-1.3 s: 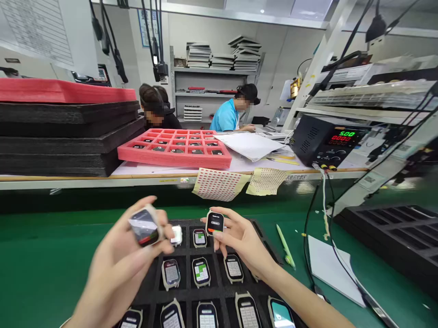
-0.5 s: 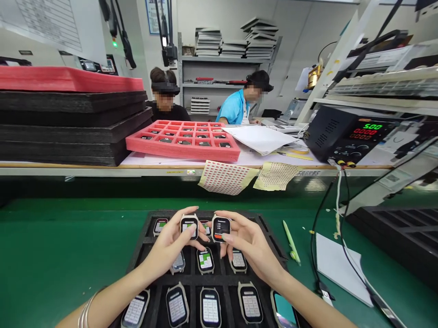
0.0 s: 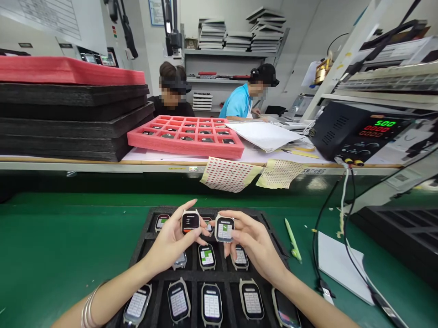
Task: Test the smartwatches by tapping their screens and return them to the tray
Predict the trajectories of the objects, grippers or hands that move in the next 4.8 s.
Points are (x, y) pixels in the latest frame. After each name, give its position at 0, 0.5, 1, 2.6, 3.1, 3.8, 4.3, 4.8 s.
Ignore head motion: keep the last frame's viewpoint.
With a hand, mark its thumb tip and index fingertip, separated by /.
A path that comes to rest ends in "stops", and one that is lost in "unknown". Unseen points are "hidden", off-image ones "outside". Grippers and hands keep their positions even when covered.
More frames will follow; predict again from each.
silver smartwatch: (191, 222) (187, 223) (188, 222) (238, 239) hidden hidden hidden hidden
silver smartwatch: (224, 229) (221, 230) (224, 229) (267, 243) hidden hidden hidden hidden
silver smartwatch: (180, 259) (180, 259) (180, 259) hidden hidden (196, 204) (201, 219) (203, 224)
silver smartwatch: hidden hidden hidden (285, 271) (253, 231) (230, 220) (230, 223) (234, 227)
right hand: (228, 229)/(220, 212) (225, 239)/(217, 212) (221, 246)/(218, 207) (295, 300)/(274, 264) (251, 265)/(243, 221) (232, 228)/(225, 206) (232, 228)/(226, 207) (235, 218)/(227, 214)

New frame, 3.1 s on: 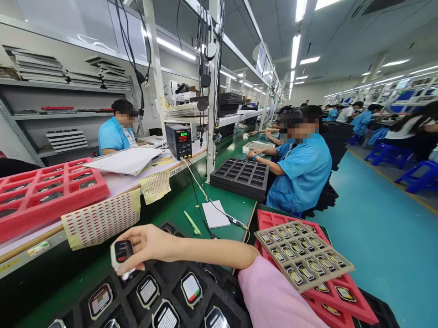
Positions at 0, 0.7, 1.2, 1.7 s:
silver smartwatch: hidden (25, 295) (58, 300) (61, 303)
silver smartwatch: (123, 252) (101, 262) (102, 265) (108, 265)
right hand: (125, 288)/(114, 251) (100, 270)/(94, 251) (103, 270)/(94, 252) (103, 256)/(98, 257)

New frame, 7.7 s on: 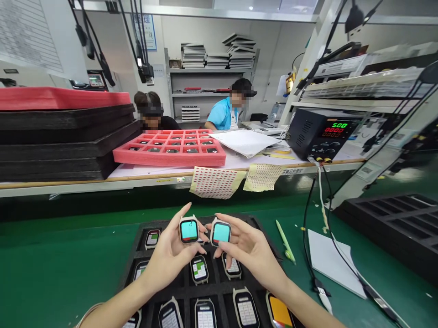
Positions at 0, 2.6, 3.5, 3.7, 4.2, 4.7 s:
silver smartwatch: (189, 230) (172, 272) stops
silver smartwatch: (199, 270) (165, 210) (184, 238) stops
silver smartwatch: (232, 266) hidden (216, 234) (214, 235) (215, 236) (216, 244)
left hand: (202, 238)/(194, 202) (179, 220)/(174, 197) (190, 232)/(195, 213) (191, 235)/(195, 212) (189, 251)/(192, 213) (192, 250)/(193, 214)

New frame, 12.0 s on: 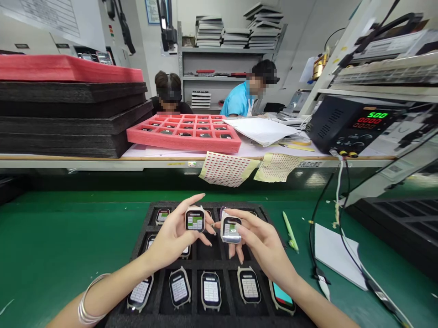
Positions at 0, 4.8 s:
silver smartwatch: (195, 220) (218, 264)
silver smartwatch: (140, 290) (186, 249)
silver smartwatch: (283, 294) (254, 247)
left hand: (207, 227)/(206, 195) (183, 243)/(190, 228)
right hand: (235, 225)/(224, 211) (248, 267)/(242, 223)

